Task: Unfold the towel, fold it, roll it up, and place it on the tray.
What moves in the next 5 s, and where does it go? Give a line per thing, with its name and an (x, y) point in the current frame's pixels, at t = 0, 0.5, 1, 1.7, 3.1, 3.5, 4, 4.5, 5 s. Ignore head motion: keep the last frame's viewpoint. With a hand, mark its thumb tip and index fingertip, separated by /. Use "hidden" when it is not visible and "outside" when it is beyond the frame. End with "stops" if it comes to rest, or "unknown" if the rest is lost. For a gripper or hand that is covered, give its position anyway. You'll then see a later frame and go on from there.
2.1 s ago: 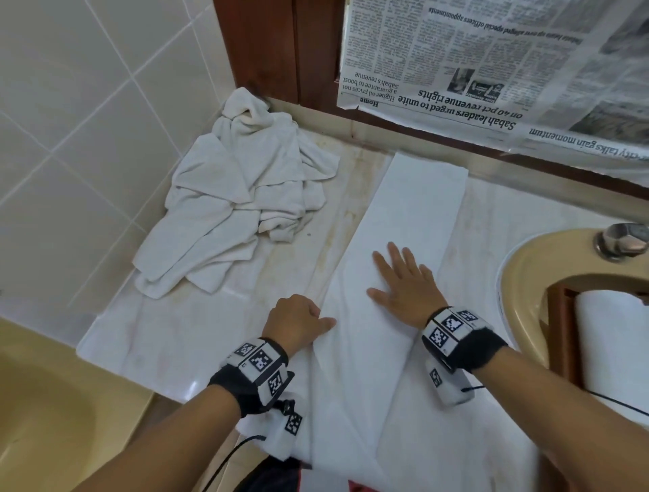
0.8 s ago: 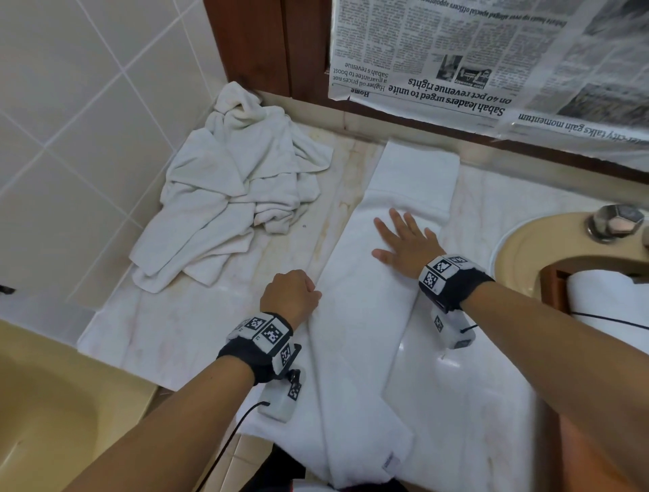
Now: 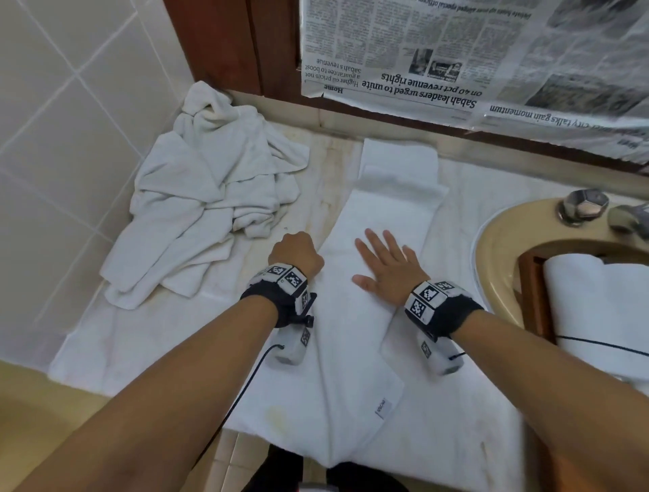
white towel with small label: (363, 284) (368, 270) (358, 269) (360, 266) (370, 262) (372, 264) (395, 257) (406, 252) (404, 255)
left hand: (315, 255)/(305, 249) (343, 299)/(338, 257) (279, 335)/(272, 325) (287, 276)/(280, 295) (263, 365)/(275, 358) (319, 329)/(328, 294) (380, 309)/(382, 268) (395, 305)/(395, 263) (390, 292)/(395, 262)
right hand: (353, 277)/(358, 242) (360, 252)/(366, 220) (361, 248)/(367, 217) (331, 281)/(332, 250) (351, 275)/(360, 242) (355, 295)/(367, 272) (401, 365)/(408, 353) (415, 359)/(434, 357) (403, 353)/(414, 343)

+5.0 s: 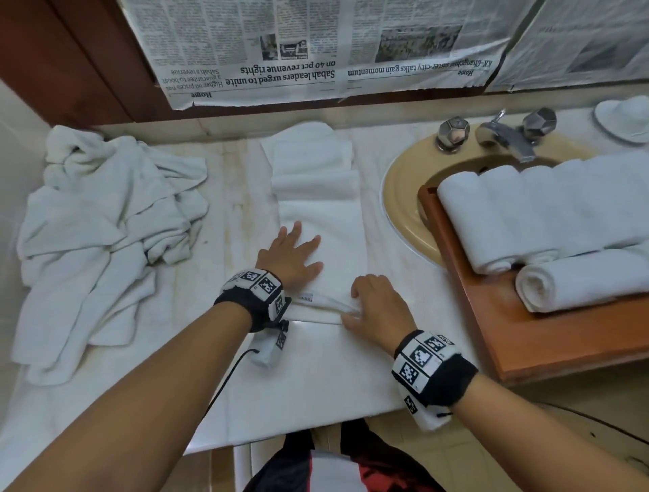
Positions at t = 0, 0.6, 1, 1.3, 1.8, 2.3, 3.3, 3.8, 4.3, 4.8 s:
white towel with small label: (320, 225) (320, 233) (320, 232) (319, 235) (320, 234) (320, 236) (321, 235) (320, 235) (316, 240) (315, 243)
left hand: (321, 263)/(318, 235) (303, 272)/(311, 243) (314, 289)/(313, 253) (317, 291)/(313, 256) (320, 291)/(314, 257) (312, 277)/(300, 258) (293, 320)/(301, 311) (289, 323)/(290, 319) (293, 302)/(277, 307) (299, 344)/(297, 318)
right hand: (347, 310)/(354, 298) (327, 335)/(331, 323) (336, 288)/(345, 249) (353, 296)/(368, 270) (373, 333)/(355, 310) (360, 314)/(362, 314) (380, 327)/(367, 320) (371, 320)/(364, 312) (368, 301)/(364, 297) (365, 333)/(353, 315)

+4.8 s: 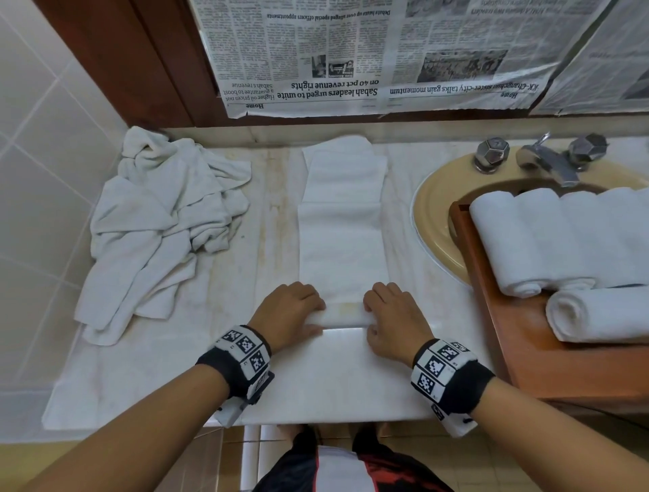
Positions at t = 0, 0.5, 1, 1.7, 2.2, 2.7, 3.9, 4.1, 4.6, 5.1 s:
white towel with small label: (342, 246) (339, 242) (339, 243) (336, 250) (335, 252) (331, 257) (324, 256) (325, 257) (321, 259) (321, 261)
left hand: (316, 340)/(318, 316) (315, 291)/(313, 278) (312, 323)/(319, 301) (304, 295)/(312, 286) (304, 331)/(313, 306) (321, 297)/(319, 287) (323, 311)/(323, 305) (308, 325)/(321, 296) (308, 289)/(315, 281) (321, 310)/(310, 295)
right hand: (382, 340)/(372, 320) (368, 296)/(375, 290) (370, 320)/(361, 303) (358, 303)/(348, 297) (361, 335)/(347, 312) (364, 295)/(354, 287) (340, 318)/(340, 299) (359, 320)/(339, 292) (338, 290)/(336, 280) (346, 316)/(345, 293)

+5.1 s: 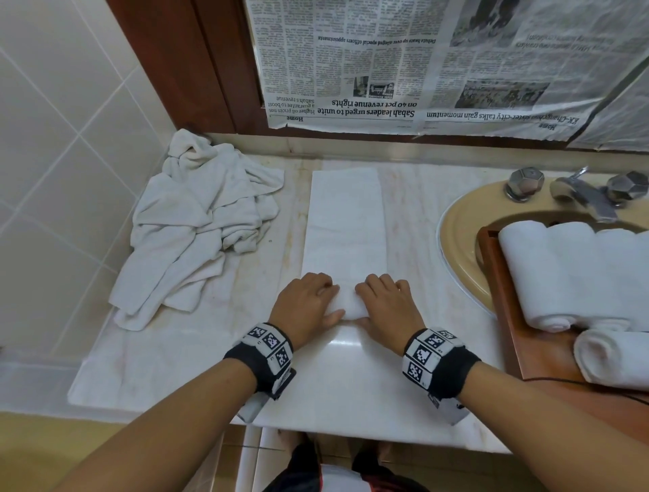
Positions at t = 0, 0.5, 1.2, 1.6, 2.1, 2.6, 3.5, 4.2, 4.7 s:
white towel with small label: (345, 272) (343, 277) (343, 269) (336, 291) (329, 290) (328, 291) (336, 290) (337, 296) (332, 279)
left hand: (341, 321)/(330, 305) (334, 301)/(342, 289) (328, 326)/(333, 288) (334, 321)/(332, 302) (322, 302)/(319, 290) (334, 338)/(323, 302) (328, 276)/(330, 273) (334, 297)/(335, 278) (323, 255)/(322, 264)
right hand: (364, 330)/(366, 306) (357, 306)/(358, 295) (359, 312)/(356, 285) (355, 304)/(351, 301) (347, 330)/(352, 304) (336, 297)/(340, 280) (347, 285)/(348, 275) (346, 314)/(354, 284) (336, 273)/(345, 271)

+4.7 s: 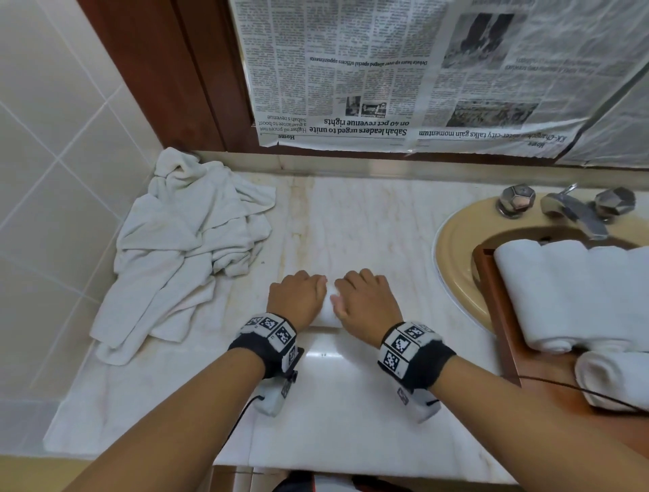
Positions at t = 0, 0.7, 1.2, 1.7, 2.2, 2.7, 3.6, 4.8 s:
white towel with small label: (330, 306) (337, 313) (418, 345) outside outside outside outside hidden
white towel with yellowish stain: (169, 258) (169, 258) (169, 258) (169, 258) (169, 258) (169, 258) (169, 258) (181, 251)
rolled white towel: (617, 381) (617, 381) (617, 381) (617, 381) outside outside outside hidden
left hand: (318, 278)/(317, 286) (328, 289)/(333, 297) (377, 299)/(383, 306) (612, 346)/(613, 333) outside outside (648, 356)/(637, 337) (173, 222)/(168, 212)
right hand: (333, 298)/(342, 295) (343, 338)/(351, 314) (397, 356)/(433, 329) outside outside outside outside (350, 304)/(356, 279)

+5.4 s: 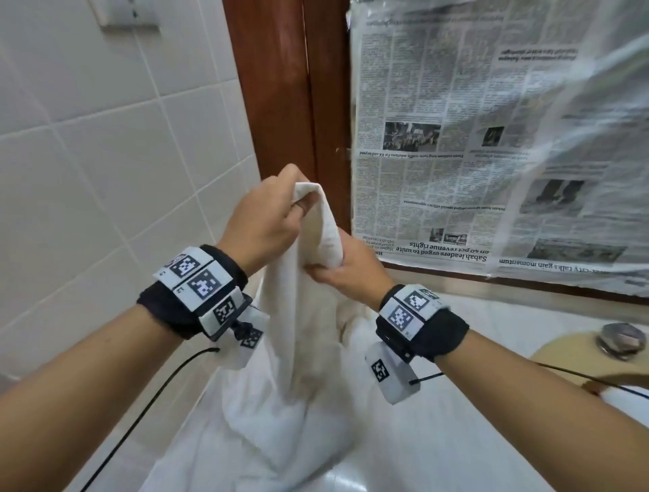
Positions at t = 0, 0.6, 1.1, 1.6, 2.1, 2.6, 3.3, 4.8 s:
white towel with yellowish stain: (299, 340) (426, 331) (474, 315) (509, 383) (509, 401) (439, 355) (412, 398) (409, 468)
left hand: (312, 189)/(304, 191) (376, 352)/(367, 350) (485, 230)/(501, 223) (451, 389)/(443, 374) (386, 390)/(382, 377) (269, 209)/(253, 218) (365, 266)/(361, 255) (373, 394)/(366, 359)
right hand: (305, 268)/(315, 239) (533, 176)/(526, 176) (463, 298)/(496, 237) (519, 300)/(537, 282) (579, 308)/(576, 307) (599, 350)/(626, 358) (446, 397)/(475, 384) (431, 445)/(431, 373)

